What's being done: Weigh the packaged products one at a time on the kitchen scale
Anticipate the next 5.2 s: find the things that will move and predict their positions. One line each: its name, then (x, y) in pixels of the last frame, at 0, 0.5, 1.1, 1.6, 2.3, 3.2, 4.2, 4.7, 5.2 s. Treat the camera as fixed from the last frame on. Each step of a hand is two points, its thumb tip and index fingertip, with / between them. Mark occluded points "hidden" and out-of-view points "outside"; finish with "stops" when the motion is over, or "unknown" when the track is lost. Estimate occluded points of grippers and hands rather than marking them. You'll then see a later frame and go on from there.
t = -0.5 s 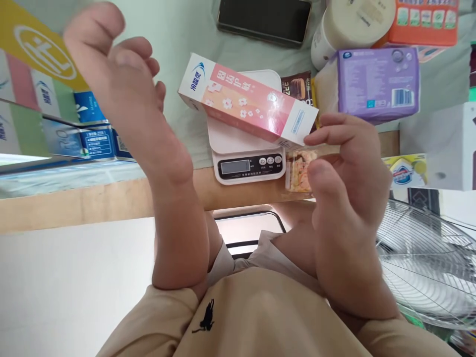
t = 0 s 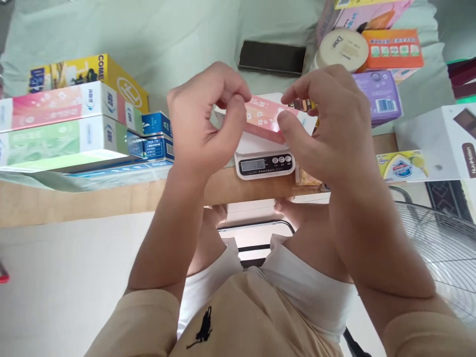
pink toothpaste box: (264, 117) (256, 109) (255, 114) (254, 117) (148, 99) (164, 115) (170, 134) (173, 132) (186, 137)
left hand: (257, 99)/(252, 110) (227, 99)/(222, 90) (234, 116)/(228, 99) (235, 117)/(226, 97) (90, 95)/(74, 71) (157, 125)/(154, 147) (92, 76)/(153, 105) (91, 77)/(152, 96) unknown
right hand: (281, 118)/(281, 110) (280, 117)/(281, 110) (270, 137)/(263, 115) (267, 141)/(265, 115) (185, 137)/(196, 110) (192, 140)/(194, 133) (189, 171)/(179, 141) (190, 172)/(184, 148) (189, 181)/(182, 151)

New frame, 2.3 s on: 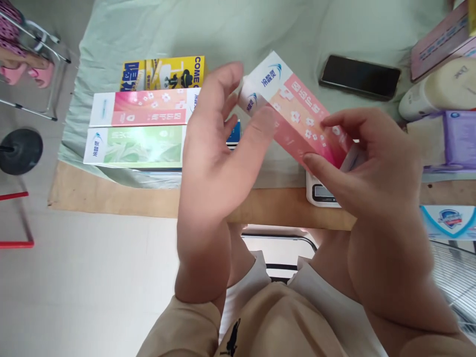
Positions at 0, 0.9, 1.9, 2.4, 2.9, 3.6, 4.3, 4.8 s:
pink toothpaste box: (301, 117) (264, 125) (261, 144) (262, 142) (261, 146) (255, 144) stops
blue and white soap box: (448, 221) (448, 221) (448, 221) (448, 221) (448, 221) (448, 221) outside (452, 227)
left hand: (273, 111)/(264, 82) (270, 139)/(267, 162) (265, 88)/(272, 117) (268, 90)/(276, 107) unknown
right hand: (304, 157)/(316, 128) (280, 154)/(274, 145) (264, 184)/(253, 149) (264, 185)/(255, 157) (262, 194)/(253, 160) (429, 220)/(419, 212) outside/(468, 194) (448, 258)/(459, 177)

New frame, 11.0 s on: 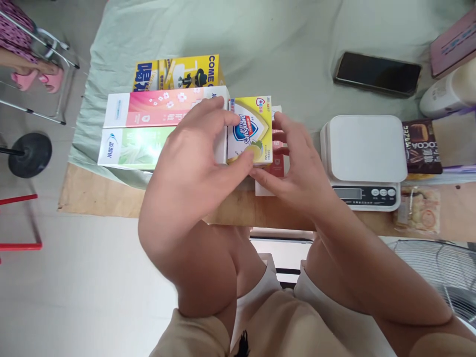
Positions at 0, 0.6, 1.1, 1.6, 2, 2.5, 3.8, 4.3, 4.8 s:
clear-wrapped pastry: (419, 208) (419, 208) (419, 208) (419, 208) (423, 199) (429, 187) (402, 142) stops
left hand: (241, 150)/(244, 124) (255, 129)/(242, 111) (240, 127)/(233, 112) unknown
right hand: (249, 173)/(266, 117) (265, 168)/(262, 132) (267, 171)/(265, 132) (333, 178)/(325, 139) (437, 178)/(434, 158) (429, 204)/(417, 191) (425, 175)/(421, 160) (439, 166)/(430, 154) (413, 169)/(418, 156)

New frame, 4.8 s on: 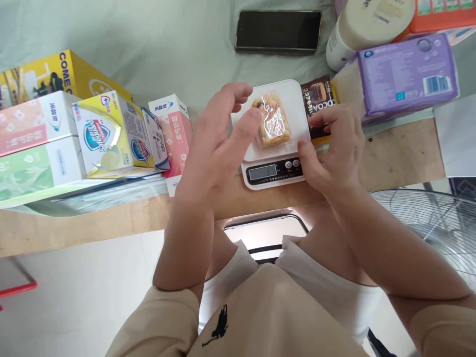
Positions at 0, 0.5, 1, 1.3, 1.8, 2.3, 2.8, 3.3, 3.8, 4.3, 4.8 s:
clear-wrapped pastry: (272, 120) (273, 121) (231, 132) (217, 149) (213, 145) (209, 140) (205, 136) stops
brown cocoa snack packet: (318, 100) (318, 100) (318, 100) (318, 100) (318, 100) (318, 100) (320, 100) (297, 85) (270, 122) stops
left hand: (262, 103)/(260, 98) (262, 105)/(264, 96) (199, 90)/(219, 114) (201, 102)/(212, 128) (250, 111)/(251, 118) (285, 101)/(278, 114) (279, 109)/(278, 122) (271, 121)/(264, 104) (246, 112)/(246, 94) (255, 115)/(254, 98) (232, 118)/(227, 98)
right hand: (300, 143)/(304, 129) (285, 147)/(287, 130) (250, 152)/(247, 145) (229, 160)/(225, 157) (293, 139)/(291, 125) (310, 144)/(310, 129) (308, 137)/(301, 129) (302, 140)/(286, 121) (292, 148)/(291, 128) (293, 144)/(291, 130) (272, 140)/(278, 121)

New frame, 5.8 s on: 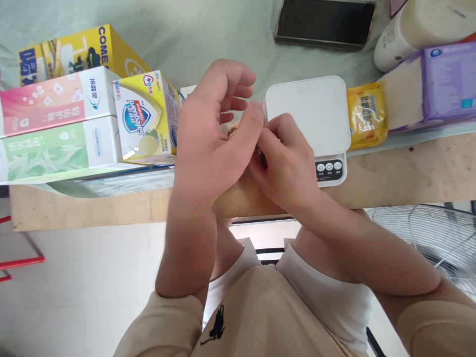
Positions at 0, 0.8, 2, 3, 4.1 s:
brown cocoa snack packet: (262, 157) (264, 145) (247, 131) (221, 126) (236, 125)
left hand: (257, 107)/(262, 96) (247, 113)/(260, 95) (217, 92)/(253, 99) (234, 101)/(254, 119) (261, 111)/(283, 122)
right hand: (253, 146)/(252, 149) (265, 147)/(260, 147) (265, 137)/(247, 126) (247, 155)/(244, 157) (264, 167)/(270, 139)

